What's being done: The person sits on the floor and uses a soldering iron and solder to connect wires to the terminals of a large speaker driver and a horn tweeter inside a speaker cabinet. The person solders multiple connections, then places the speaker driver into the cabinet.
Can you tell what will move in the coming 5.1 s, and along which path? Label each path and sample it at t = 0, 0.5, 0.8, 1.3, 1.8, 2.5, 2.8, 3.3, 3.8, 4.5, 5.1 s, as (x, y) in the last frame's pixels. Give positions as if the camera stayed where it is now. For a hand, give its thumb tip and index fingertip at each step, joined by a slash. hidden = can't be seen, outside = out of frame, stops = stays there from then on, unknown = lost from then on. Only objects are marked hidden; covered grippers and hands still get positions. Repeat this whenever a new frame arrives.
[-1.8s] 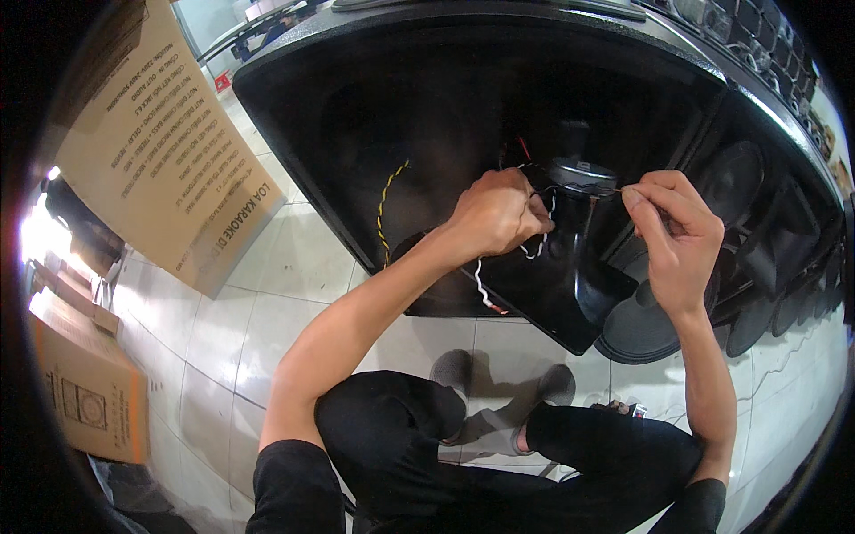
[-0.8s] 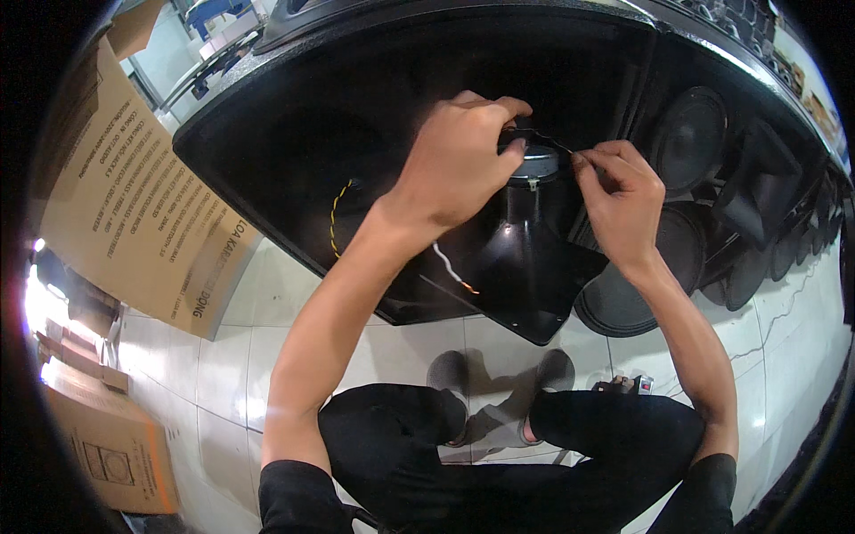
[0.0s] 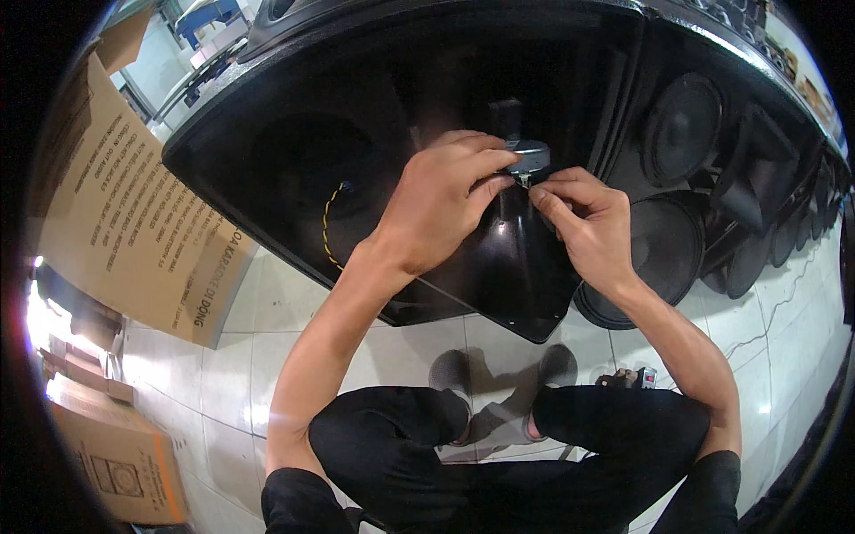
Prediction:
left hand: (497, 179)/(510, 161) (493, 184)/(506, 165) (496, 177)/(503, 163) (501, 178)/(508, 162) (499, 180)/(501, 166) (513, 167)/(508, 159) (511, 167)/(507, 159) (509, 167)/(509, 160) (509, 169)/(508, 158) (537, 180)/(534, 160) (535, 182)/(534, 157)
right hand: (543, 197)/(536, 190) (538, 197)/(529, 192) (541, 193)/(533, 186) (548, 187)/(542, 179) (543, 188)/(541, 179) (525, 214)/(530, 207) (547, 204)/(544, 196) (529, 191)/(536, 187) (533, 195)/(545, 192) (581, 184)/(569, 174) (573, 185)/(559, 177)

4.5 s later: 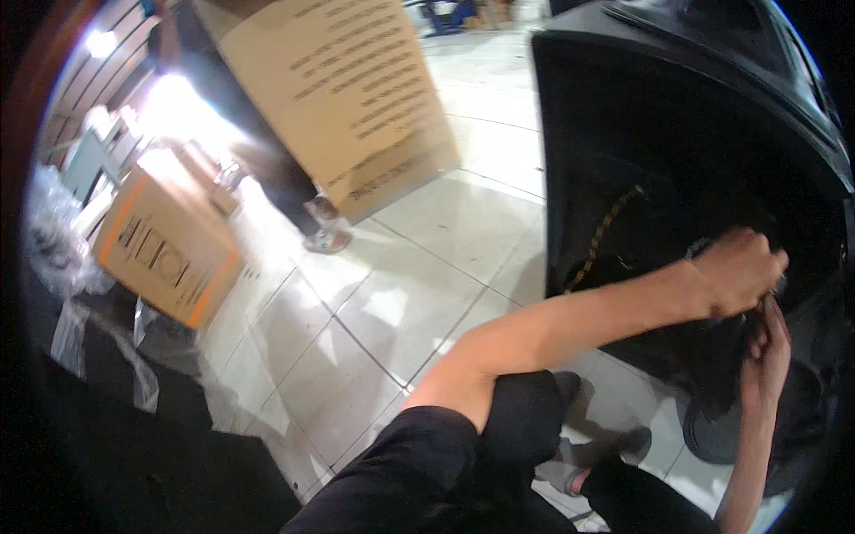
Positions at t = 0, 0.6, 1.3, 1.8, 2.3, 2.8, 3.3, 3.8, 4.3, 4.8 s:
black and white twisted wire: hidden hidden hidden hidden hidden hidden hidden (755, 278) (748, 274) (751, 255)
left hand: (754, 285)/(761, 268) (749, 285)/(758, 264) (750, 278)/(755, 267) (748, 279)/(755, 267) (749, 282)/(755, 268) (748, 283)/(756, 265) (751, 282)/(757, 263) (758, 271)/(758, 262) (752, 268)/(756, 257) (760, 259)/(761, 244)
right hand: (768, 307)/(764, 293) (763, 304)/(756, 291) (758, 309)/(752, 301) (761, 306)/(758, 296) (760, 308)/(754, 300) (764, 305)/(759, 290) (764, 305)/(759, 289) (759, 297)/(752, 288) (757, 296)/(741, 299) (759, 293)/(744, 295)

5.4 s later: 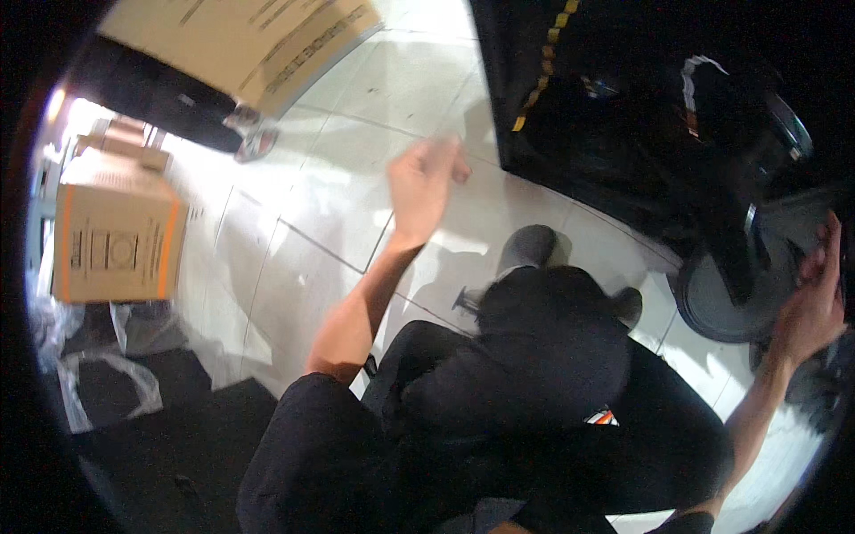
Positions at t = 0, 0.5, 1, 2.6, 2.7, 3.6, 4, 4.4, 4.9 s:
blue spool of solder wire: (468, 302) (486, 313) (464, 256) (571, 215) (576, 214) (817, 144) hidden (781, 138) (727, 132)
orange and grey soldering iron: (603, 418) (603, 418) (603, 418) (603, 418) (603, 418) (603, 418) (608, 453) (612, 484) (782, 357)
left hand: (457, 146)/(464, 160) (476, 314)/(486, 299) (464, 271)/(462, 266) (580, 244)/(574, 172) (579, 240)/(570, 167) outside (656, 25)/outside (680, 144)/(680, 71) (686, 167)/(685, 110)
right hand: (829, 247)/(834, 219) (835, 285)/(844, 258) unknown

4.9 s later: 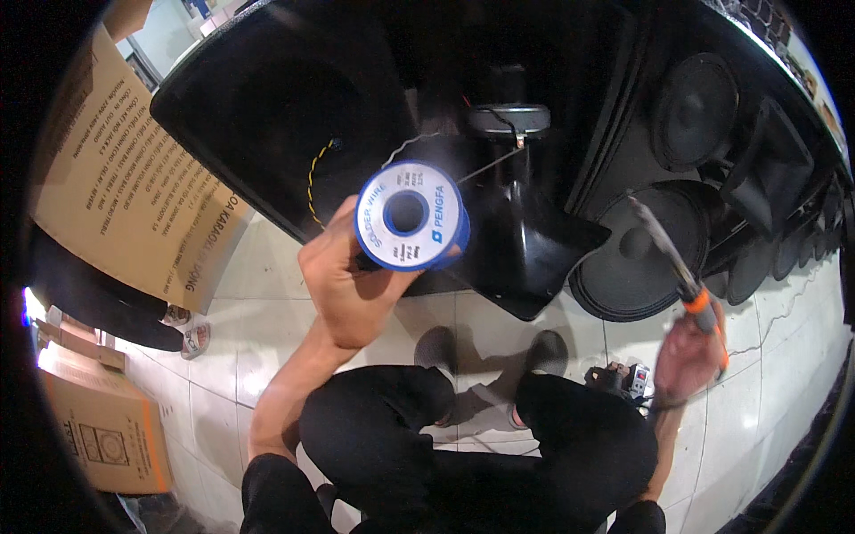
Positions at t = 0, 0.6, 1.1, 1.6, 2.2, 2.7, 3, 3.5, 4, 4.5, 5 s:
blue spool of solder wire: (413, 216) (442, 241) (446, 247) (451, 248) (455, 243) (450, 242) (456, 239) (458, 236) (439, 253) (449, 246) (458, 235)
orange and grey soldering iron: (692, 294) (625, 223) (622, 219) (619, 217) (620, 221) (615, 225) (614, 226) (609, 232) stops
left hand: (437, 249)/(405, 210) (455, 268)/(422, 224) (456, 270)/(427, 225) (461, 270)/(430, 228) (460, 269)/(431, 228) (461, 268)/(430, 226) (465, 268)/(434, 225) (467, 264)/(435, 223) (466, 277)/(422, 222) (462, 269)/(432, 226) (471, 265)/(437, 220)
right hand: (715, 338)/(709, 301) (661, 266)/(656, 230) (655, 268)/(651, 232) (656, 268)/(650, 229) (651, 273)/(645, 239) (640, 277)/(642, 243) (634, 284)/(645, 247) (620, 287)/(636, 253) (619, 285)/(628, 253) (612, 293)/(629, 260) (616, 287)/(629, 252)

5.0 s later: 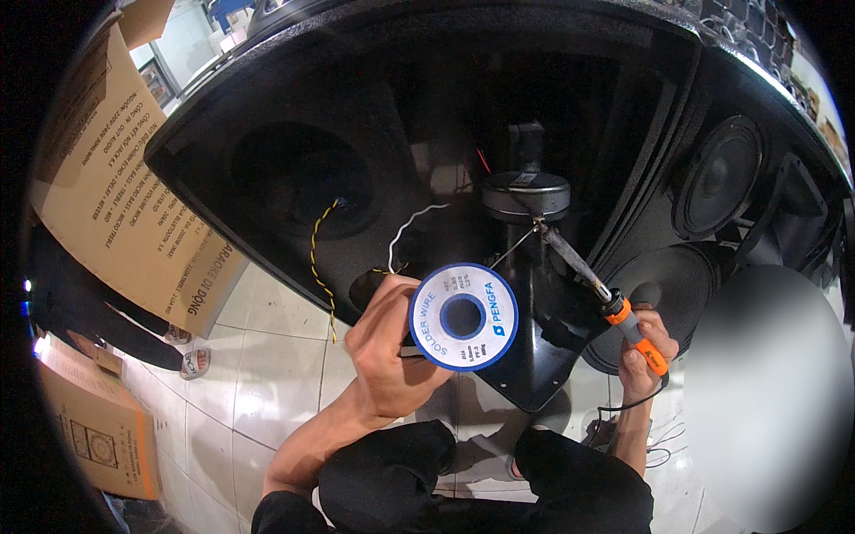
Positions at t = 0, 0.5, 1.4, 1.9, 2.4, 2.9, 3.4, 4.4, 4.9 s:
blue spool of solder wire: (464, 315) (454, 320) (438, 330) (441, 330) (444, 330) (440, 326) (412, 337) (235, 273) (257, 346)
orange and grey soldering iron: (616, 308) (617, 307) (616, 306) (616, 305) (615, 304) (616, 304) (661, 334) (640, 486) hidden
left hand: (476, 345)/(442, 300) (469, 346)/(436, 302) (461, 351)/(419, 301) (460, 350)/(424, 303) (461, 353)/(422, 301) (475, 356)/(421, 298) (458, 354)/(397, 296) (262, 281)/(243, 250) (264, 337)/(252, 330)
right hand: (622, 358)/(638, 322) (622, 359)/(640, 326) (623, 354)/(638, 320) (625, 354)/(638, 320) (622, 352)/(635, 319) (623, 354)/(635, 320) (675, 386)/(684, 351) (651, 498)/(651, 490) (607, 485)/(611, 469)

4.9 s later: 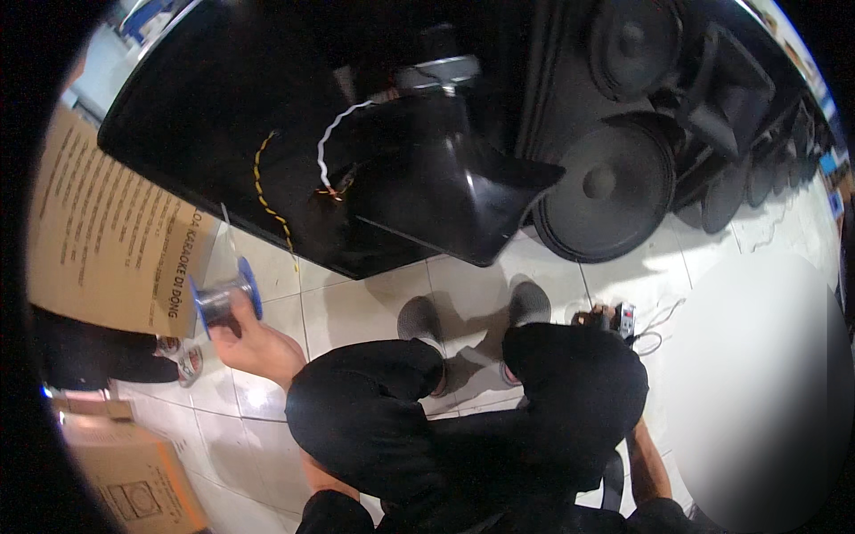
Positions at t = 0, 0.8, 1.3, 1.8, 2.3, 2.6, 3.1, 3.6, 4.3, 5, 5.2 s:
black horn tweeter with silver driver: (452, 167) (452, 167) (456, 168) (448, 132) (449, 130) (454, 129) (468, 129) (478, 102) (484, 151) (455, 156) (457, 156)
black and white twisted wire: (363, 104) (363, 104) (363, 104) (363, 104) (363, 104) (363, 104) (363, 104) (363, 104) (363, 104) (363, 104) (467, 87)
blue spool of solder wire: (226, 299) (370, 349) (368, 353) (356, 347) (332, 335) (301, 317) (301, 317) hidden hidden hidden hidden
left hand: (230, 288)/(219, 287) (377, 346)/(373, 353) (361, 344)/(349, 352) (385, 251)/(352, 207) (385, 209)/(373, 182) (411, 205)/(403, 171) (417, 198)/(401, 156) (430, 89)/(414, 47) (489, 248)/(519, 210) (472, 236)/(492, 211) (483, 235)/(499, 210)
right hand: (607, 378)/(607, 361) (633, 285)/(635, 267) (523, 233)/(505, 184) (527, 169)/(536, 156) (545, 164)/(555, 164) (552, 167)/(557, 163) (545, 167)/(541, 154) (512, 157)/(499, 184) (492, 207)/(481, 198) (532, 144)/(528, 120) (493, 104)/(487, 86)

